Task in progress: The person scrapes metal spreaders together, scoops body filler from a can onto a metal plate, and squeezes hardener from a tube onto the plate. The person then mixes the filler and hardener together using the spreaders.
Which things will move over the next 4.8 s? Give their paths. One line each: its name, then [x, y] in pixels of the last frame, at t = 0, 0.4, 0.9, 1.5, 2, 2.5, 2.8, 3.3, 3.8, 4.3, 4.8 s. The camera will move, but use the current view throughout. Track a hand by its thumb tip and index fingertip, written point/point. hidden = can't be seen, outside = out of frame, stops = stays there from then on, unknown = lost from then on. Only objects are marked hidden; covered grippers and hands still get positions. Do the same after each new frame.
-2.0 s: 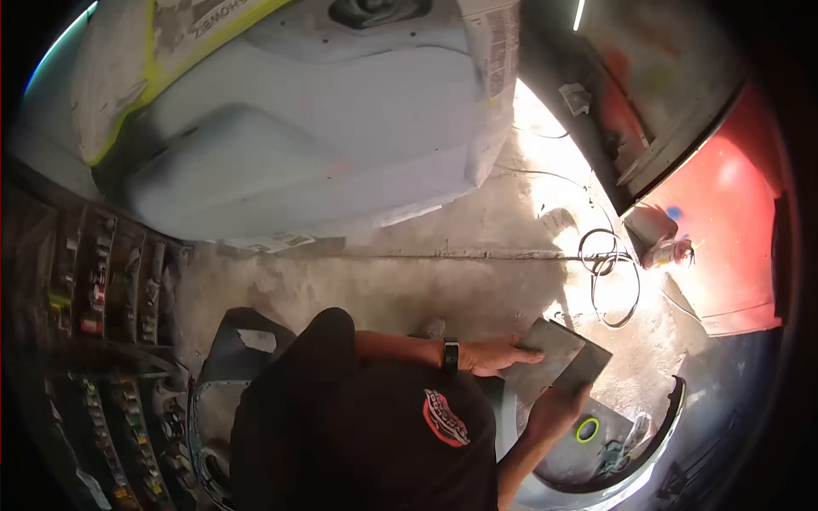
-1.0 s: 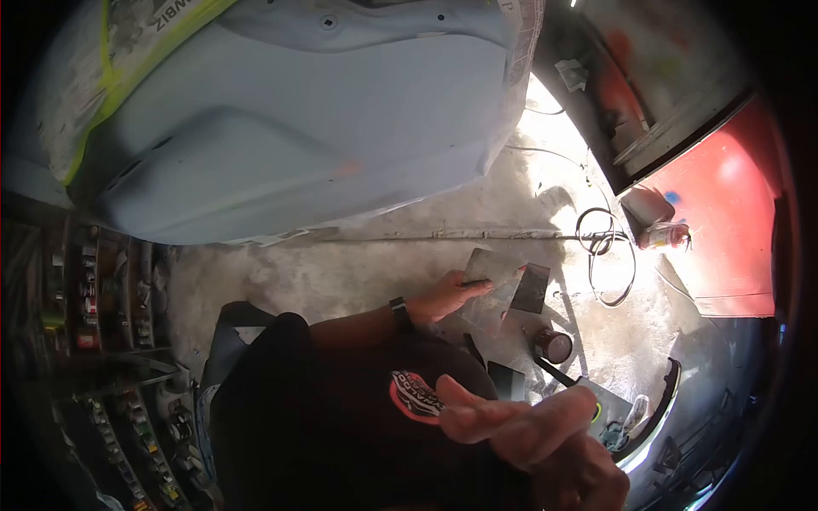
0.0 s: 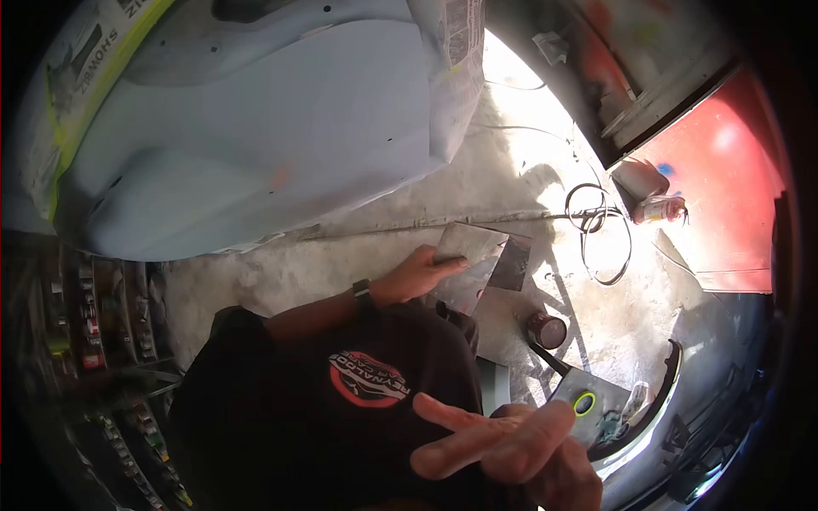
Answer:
light grey metal plate: [464, 266] [513, 214] [588, 100] outside outside outside outside outside outside outside outside
dark metal spreader: [511, 262] [554, 215] [615, 98] outside outside outside outside outside outside outside outside
left hand: [467, 262]/[473, 264] [514, 213]/[514, 218] [590, 95]/[591, 106] outside outside outside outside outside outside outside outside
right hand: outside [682, 256]/[640, 274] unknown

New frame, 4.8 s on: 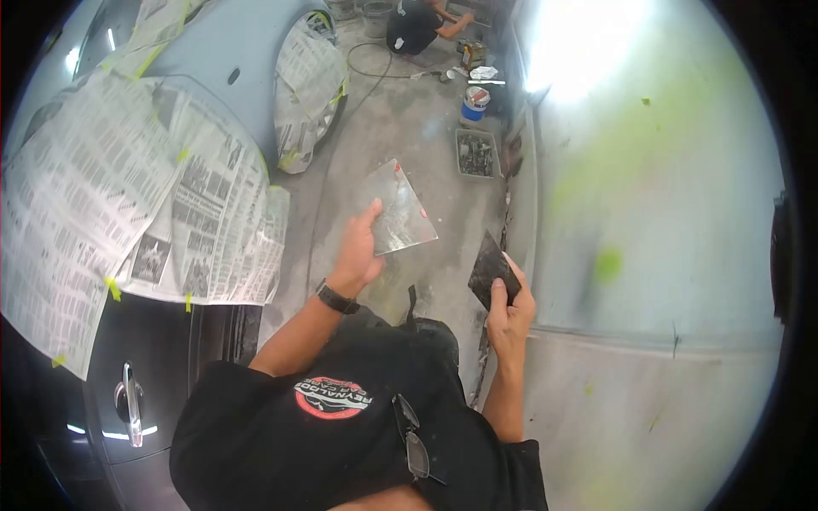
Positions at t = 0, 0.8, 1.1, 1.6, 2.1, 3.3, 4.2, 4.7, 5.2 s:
light grey metal plate: [397, 208] [433, 73] [421, 59] [405, 43] [415, 51] [417, 31] [484, 54] [497, 56] [518, 72]
dark metal spreader: [492, 272] [434, 89] [425, 75] [426, 56] [426, 52] [469, 68] [488, 69] [491, 73] [517, 114]
left hand: [377, 199]/[396, 194] [424, 70]/[425, 92] [410, 55]/[418, 75] [403, 44]/[402, 51] [408, 44]/[410, 62] [415, 32]/[412, 38] [472, 59]/[483, 48] [490, 59]/[492, 56] [515, 69]/[513, 72]
right hand: [500, 283]/[502, 257] [440, 102]/[434, 84] [438, 85]/[427, 71] [446, 71]/[428, 54] [439, 65]/[428, 47] [480, 53]/[478, 58] [496, 60]/[473, 59] [492, 66]/[484, 63] [513, 95]/[500, 96]

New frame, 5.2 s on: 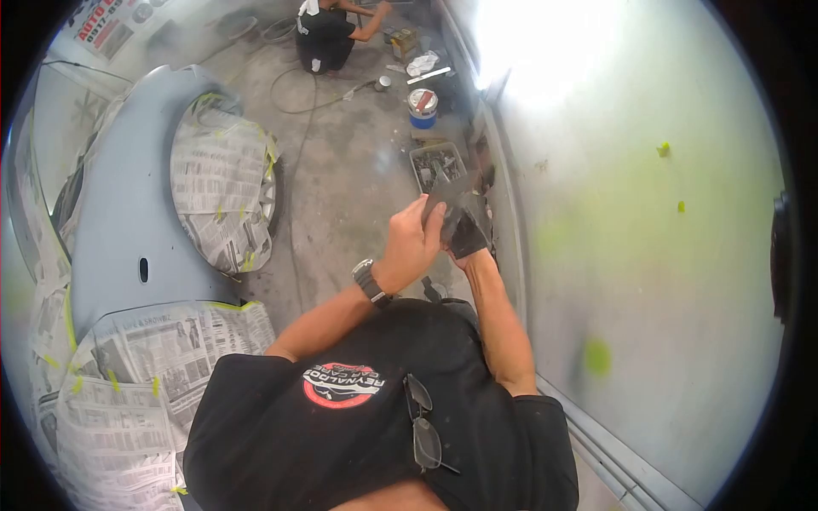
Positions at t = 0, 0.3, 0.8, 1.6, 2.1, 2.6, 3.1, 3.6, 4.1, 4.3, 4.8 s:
light grey metal plate: [450, 207] [423, 173] [431, 242] [470, 218] [438, 225] [431, 229] [434, 197] [419, 173] [379, 171] [366, 174] [342, 192]
dark metal spreader: [465, 230] [460, 266] [479, 229] [523, 262] [504, 246] [483, 253] [471, 209] [434, 197] [385, 214] [369, 234] [403, 210]
left hand: [442, 207]/[440, 206] [428, 173]/[422, 182] [429, 230]/[434, 242] [463, 201]/[464, 212] [437, 236]/[451, 238] [435, 244]/[456, 247] [421, 179]/[446, 185] [392, 172]/[428, 153] [355, 170]/[393, 161] [347, 167]/[384, 158] [346, 190]/[349, 176]
right hand: [455, 199]/[436, 202] [453, 245]/[449, 243] [476, 231]/[479, 225] [534, 254]/[538, 250] [510, 244]/[510, 244] [486, 263]/[484, 248] [474, 227]/[466, 203] [432, 202]/[433, 193] [379, 225]/[388, 213] [361, 244]/[372, 224] [406, 194]/[433, 177]

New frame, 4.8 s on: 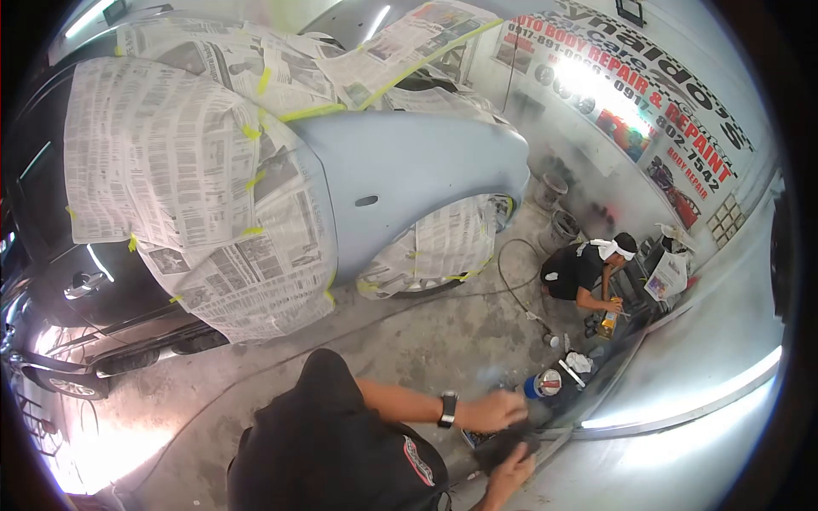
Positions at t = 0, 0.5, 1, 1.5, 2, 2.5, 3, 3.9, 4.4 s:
light grey metal plate: [516, 411] [542, 383] [527, 449] [534, 411] [504, 413] [501, 438] [524, 486] [569, 451] [597, 444]
dark metal spreader: [506, 447] [512, 446] [548, 434] [525, 447] [529, 457] [532, 478] [525, 499] [577, 474] [587, 480]
left hand: [521, 416]/[527, 411] [534, 388]/[532, 383] [521, 447]/[541, 445] [540, 415]/[547, 410] [501, 411]/[499, 418] [515, 436]/[521, 427] [542, 470]/[536, 489] [565, 454]/[577, 454] [592, 448]/[596, 445]
right hand: [523, 448]/[534, 454] [527, 447]/[533, 441] [553, 435]/[558, 415] [542, 441]/[538, 437] [523, 460]/[537, 456] [526, 485]/[532, 481] [516, 499]/[533, 494] [576, 476]/[578, 476] [596, 494]/[596, 480]

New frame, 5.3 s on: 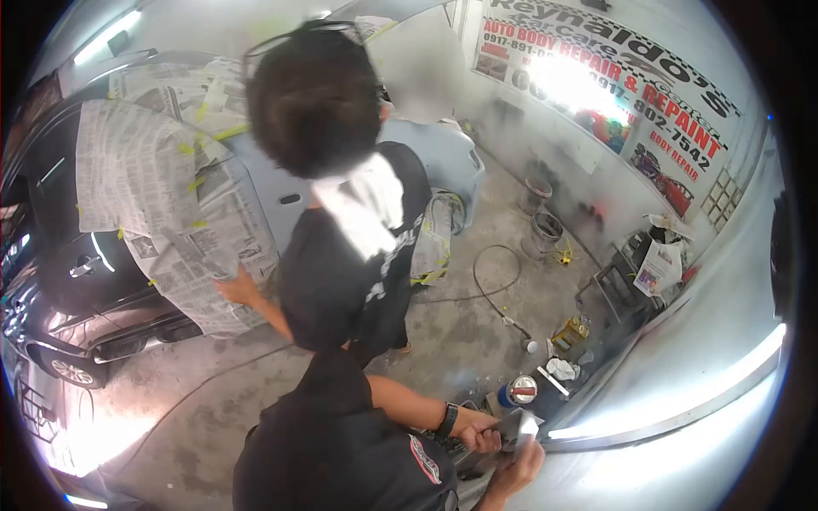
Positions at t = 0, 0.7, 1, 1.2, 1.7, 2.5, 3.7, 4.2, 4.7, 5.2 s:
light grey metal plate: [514, 425] [535, 405] [518, 426] [515, 433] [493, 391] [466, 313] [526, 281] [542, 316] [542, 348] [537, 358]
dark metal spreader: [527, 434] [519, 429] [553, 439] [510, 452] [481, 445] [506, 316] hidden [546, 327] [548, 356] [542, 367]
left hand: [514, 425]/[505, 436] [536, 392]/[547, 400] [517, 433]/[530, 422] [508, 436]/[520, 431] [491, 393]/[490, 387] [467, 300]/[472, 311] [532, 271]/[529, 279] [548, 316]/[539, 312] [545, 350]/[539, 348] [542, 357]/[536, 356]
right hand: [528, 446]/[539, 441] [525, 425]/[528, 421] [573, 437]/[568, 439] [542, 448]/[536, 452] [501, 439]/[501, 438] [507, 332]/[498, 327] [481, 388]/[477, 393] [505, 370]/[500, 376] [528, 371]/[535, 379] [531, 378]/[541, 385]

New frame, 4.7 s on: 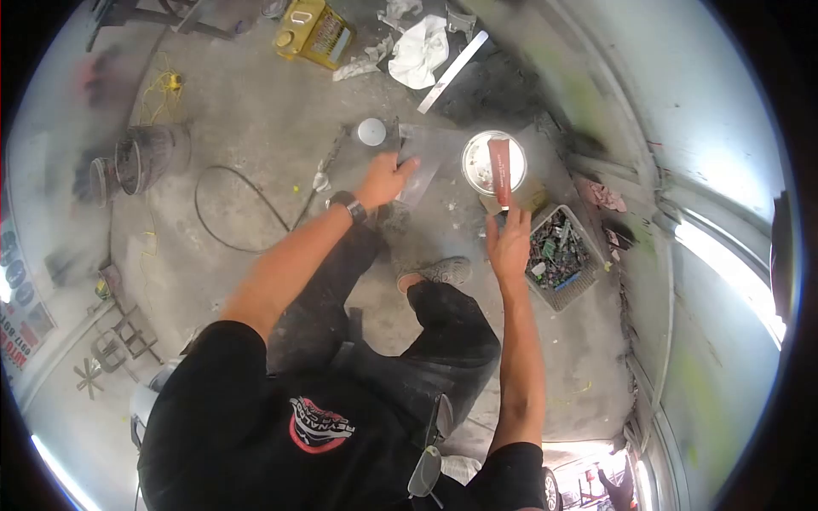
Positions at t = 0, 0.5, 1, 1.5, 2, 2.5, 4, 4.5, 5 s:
light grey metal plate: [412, 170] [420, 147] [427, 151] [424, 150] [430, 157] [438, 149] [466, 119] [447, 94] [434, 91]
dark metal spreader: [432, 143] [446, 130] [456, 137] [457, 137] [463, 152] [478, 144] [523, 180] [497, 171] [488, 153]
red hardener tube: [500, 171] [498, 163] [500, 165] [496, 162] [487, 166] [538, 180] [515, 240] hidden hidden
round silver can lid: [493, 162] [493, 162] [493, 162] [494, 160] [502, 157] [529, 165] [543, 226] stops
left hand: [419, 163]/[408, 172] [420, 136]/[412, 145] [428, 144]/[413, 148] [425, 138]/[414, 135] [434, 143]/[436, 146] [439, 138]/[440, 136] [452, 102]/[469, 97] [442, 81]/[446, 93] [431, 82]/[433, 95]
right hand: [490, 220]/[512, 198] [488, 175]/[513, 155] [498, 185]/[523, 170] [474, 185]/[505, 159] [475, 184]/[482, 175] [520, 193]/[527, 191] [530, 191]/[538, 178] [506, 194]/[504, 176] [488, 155]/[484, 141]

